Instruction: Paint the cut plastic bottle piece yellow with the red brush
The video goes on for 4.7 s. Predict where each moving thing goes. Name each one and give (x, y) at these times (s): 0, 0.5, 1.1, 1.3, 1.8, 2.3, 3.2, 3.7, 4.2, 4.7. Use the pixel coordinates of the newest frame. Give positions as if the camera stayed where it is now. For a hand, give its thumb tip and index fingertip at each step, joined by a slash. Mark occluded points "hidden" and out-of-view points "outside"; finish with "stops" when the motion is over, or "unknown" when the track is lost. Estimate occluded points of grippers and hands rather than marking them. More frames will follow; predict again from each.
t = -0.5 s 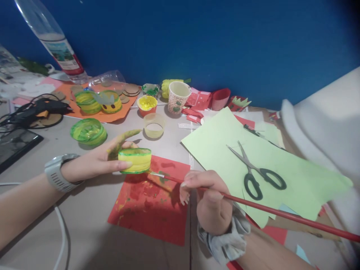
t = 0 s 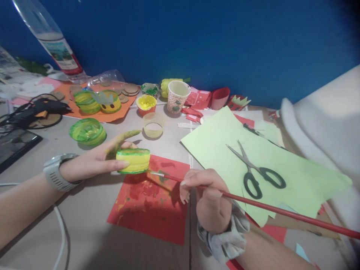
yellow-green painted plastic bottle ring: (134, 160) (132, 161) (134, 164) (139, 174) (142, 172) (152, 174) (145, 177) (133, 169) stops
long red paintbrush: (253, 202) (253, 201) (212, 188) (203, 191) (202, 193) (204, 189) (194, 195) (250, 202) (253, 190) (246, 182)
left hand: (128, 160)/(137, 132) (125, 157)/(136, 132) (120, 175)/(131, 126) (126, 193)/(139, 133) (131, 188)/(135, 129) (137, 185)/(141, 133) (142, 199)/(154, 154) (134, 191)/(138, 153) (135, 190)/(141, 153) (137, 190)/(141, 154)
right hand: (213, 188)/(184, 184) (210, 185)/(185, 183) (196, 171)/(178, 168) (184, 180)/(169, 180) (184, 177)/(170, 179) (190, 174)/(177, 172) (175, 174)/(165, 178) (201, 176)/(187, 172) (193, 176)/(178, 178) (194, 173)/(179, 177)

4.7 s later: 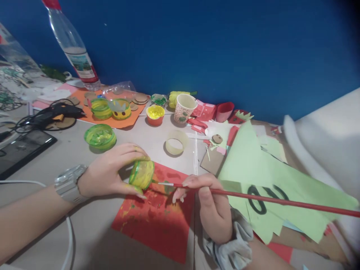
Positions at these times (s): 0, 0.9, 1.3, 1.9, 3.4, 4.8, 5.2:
long red paintbrush: (254, 197) (251, 191) (249, 194) (246, 187) (246, 211) (241, 202) (242, 204)
right hand: (203, 185)/(189, 187) (197, 181)/(185, 185) (198, 182)/(187, 184) (195, 183)/(186, 185) (196, 196)/(184, 191) (196, 192)/(186, 190) (198, 191)/(187, 187)

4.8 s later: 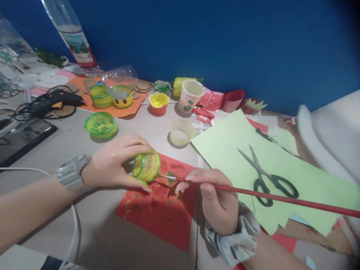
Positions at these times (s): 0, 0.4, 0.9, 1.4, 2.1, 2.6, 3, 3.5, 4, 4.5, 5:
long red paintbrush: (256, 194) (257, 196) (259, 185) (257, 178) (255, 173) (254, 172) (254, 177) (253, 181) (248, 169) (235, 162) (242, 162)
right hand: (203, 182)/(192, 180) (205, 182)/(193, 178) (220, 177)/(204, 176) (209, 169)/(199, 172) (213, 164)/(199, 170) (209, 169)/(195, 177) (213, 163)/(200, 170) (206, 166)/(199, 173) (206, 165)/(198, 180) (205, 158)/(199, 172) (204, 159)/(196, 168)

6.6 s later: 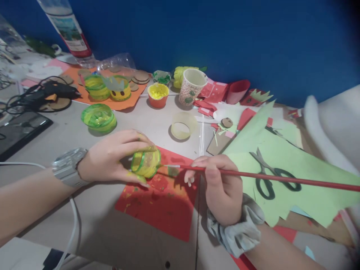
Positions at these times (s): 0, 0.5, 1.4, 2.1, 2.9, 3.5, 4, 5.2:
long red paintbrush: (258, 176) (257, 176) (255, 174) (254, 178) (253, 177) (259, 177) (261, 188) (240, 219)
right hand: (207, 163)/(199, 169) (208, 164)/(199, 171) (204, 166)/(197, 179) (212, 164)/(202, 171) (211, 162)/(203, 167) (211, 161)/(201, 169) (211, 170)/(201, 177) (203, 196)/(193, 197)

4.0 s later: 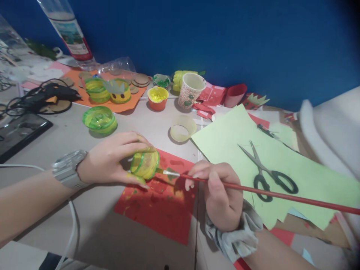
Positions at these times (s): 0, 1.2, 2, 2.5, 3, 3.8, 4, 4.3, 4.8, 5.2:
yellow-green painted plastic bottle ring: (145, 165) (145, 163) (145, 161) (143, 157) stops
long red paintbrush: (256, 191) (237, 221) (210, 225) (210, 223) (210, 225) (208, 224) (213, 221) (214, 222) (210, 217) (219, 218)
left hand: (146, 189)/(155, 151) (147, 187)/(156, 151) (148, 184)/(153, 148) (150, 179)/(148, 143) (150, 176)/(147, 143) (149, 179)/(144, 142) stops
right hand: (209, 173)/(199, 180) (201, 198)/(191, 200) (195, 213)/(180, 207) (185, 199)/(176, 203) (183, 199)/(175, 200) (185, 208)/(175, 205) (184, 202)/(174, 200) (186, 201)/(177, 200) (183, 197)/(174, 197) (188, 195)/(178, 193)

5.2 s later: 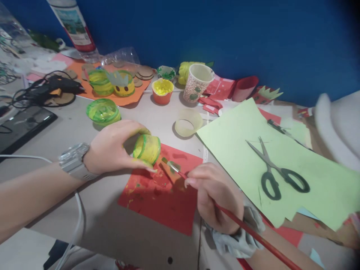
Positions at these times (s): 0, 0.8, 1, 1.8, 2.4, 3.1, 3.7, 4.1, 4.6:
yellow-green painted plastic bottle ring: (147, 149) (146, 147) (146, 144) (145, 142) stops
long red paintbrush: (229, 214) (217, 215) (213, 216) (221, 208) (219, 203) (204, 207) (211, 206) (197, 208) (205, 204)
left hand: (155, 171)/(148, 137) (157, 166)/(143, 138) (158, 155)/(142, 138) (157, 140)/(138, 137) (156, 137)/(138, 137) stops
right hand: (195, 190)/(185, 188) (187, 191)/(179, 193) (185, 185)/(177, 190) (189, 184)/(178, 180) (184, 179)/(175, 178) (184, 186)/(173, 185) (183, 181)/(173, 182) (178, 188)/(170, 187) (180, 181)/(171, 181)

